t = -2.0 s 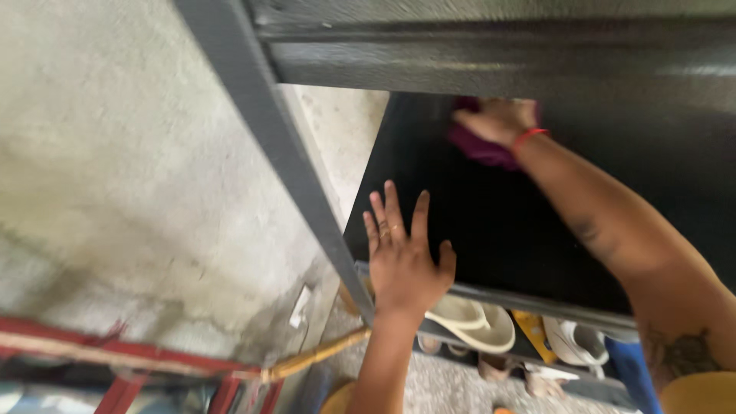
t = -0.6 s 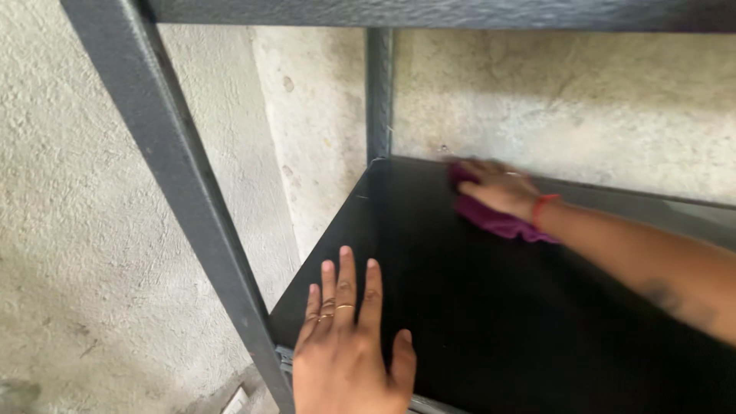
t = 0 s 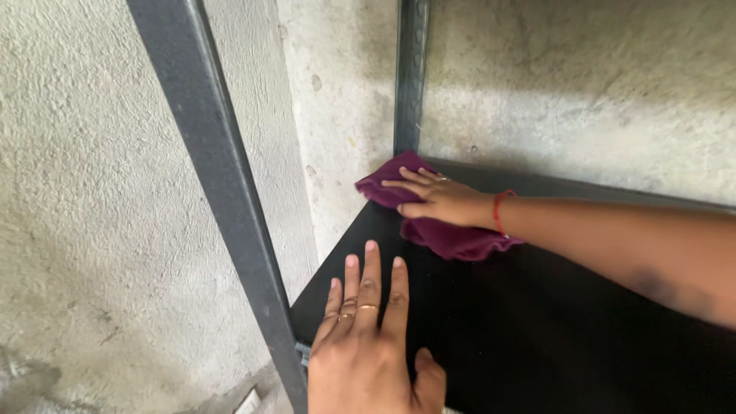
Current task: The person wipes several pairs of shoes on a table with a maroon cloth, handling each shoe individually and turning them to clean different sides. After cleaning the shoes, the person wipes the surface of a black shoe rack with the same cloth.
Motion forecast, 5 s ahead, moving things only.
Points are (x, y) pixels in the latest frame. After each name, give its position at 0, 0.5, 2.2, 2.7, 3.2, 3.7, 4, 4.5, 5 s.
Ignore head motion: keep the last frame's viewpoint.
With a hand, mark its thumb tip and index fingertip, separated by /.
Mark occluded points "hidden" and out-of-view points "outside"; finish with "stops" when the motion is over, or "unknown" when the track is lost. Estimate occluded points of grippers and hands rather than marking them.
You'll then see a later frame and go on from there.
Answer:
maroon cloth: (431, 213) (425, 199) outside outside outside outside outside outside outside
left hand: (417, 360)/(389, 264) (433, 365)/(382, 271) outside/(580, 347) outside outside outside outside outside outside
right hand: (406, 213)/(391, 183) (399, 201)/(393, 171) outside outside outside outside outside outside outside

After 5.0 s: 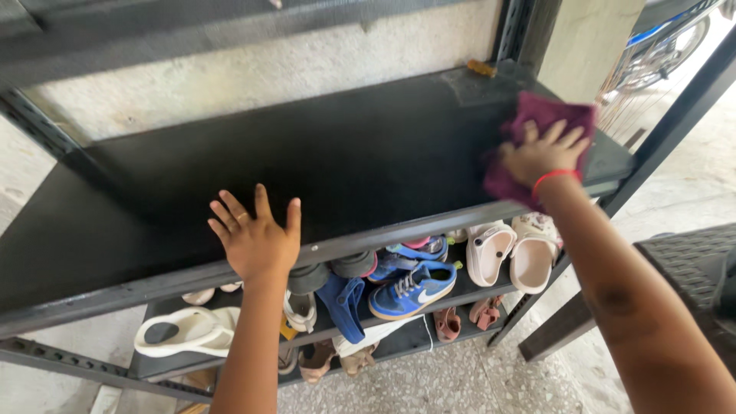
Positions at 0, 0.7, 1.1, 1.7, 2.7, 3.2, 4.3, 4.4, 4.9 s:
maroon cloth: (541, 149) (422, 141) (544, 131) (542, 129) (443, 167) (433, 104) (554, 131) (541, 149) (488, 103)
left hand: (293, 202)/(256, 185) (360, 181)/(315, 149) (377, 174)/(355, 142) (496, 70)/(505, 56) (378, 160)/(372, 128) (380, 154)/(383, 132) (398, 145)/(386, 135) (398, 147)/(382, 135) (378, 147)/(374, 142)
right hand: (498, 146)/(525, 118) (408, 145)/(408, 117) (528, 124)/(546, 98) (513, 123)/(532, 94) (414, 174)/(402, 142) (417, 110)/(410, 85) (525, 129)/(536, 108) (522, 164)/(517, 155) (463, 102)/(484, 77)

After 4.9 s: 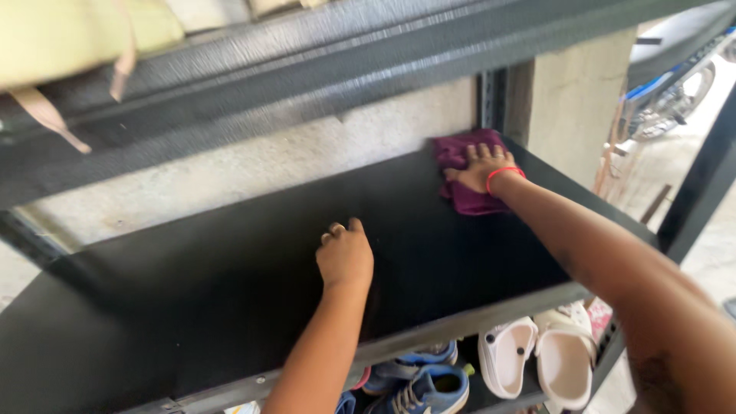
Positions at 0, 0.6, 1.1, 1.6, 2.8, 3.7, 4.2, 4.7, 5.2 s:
maroon cloth: (474, 173) (465, 212) (586, 196) (412, 247) (374, 254) (217, 269) (133, 329) (249, 249) outside
yellow-handled screwdriver: hidden (364, 195) hidden hidden outside outside outside outside outside
left hand: (353, 238)/(349, 232) (368, 217)/(370, 204) outside outside outside outside outside outside outside
right hand: (446, 175)/(466, 146) (462, 239)/(442, 216) (529, 208)/(545, 169) (373, 261)/(374, 218) (372, 276)/(347, 237) (167, 290)/(187, 254) (175, 347)/(127, 341) (211, 268)/(223, 234) outside

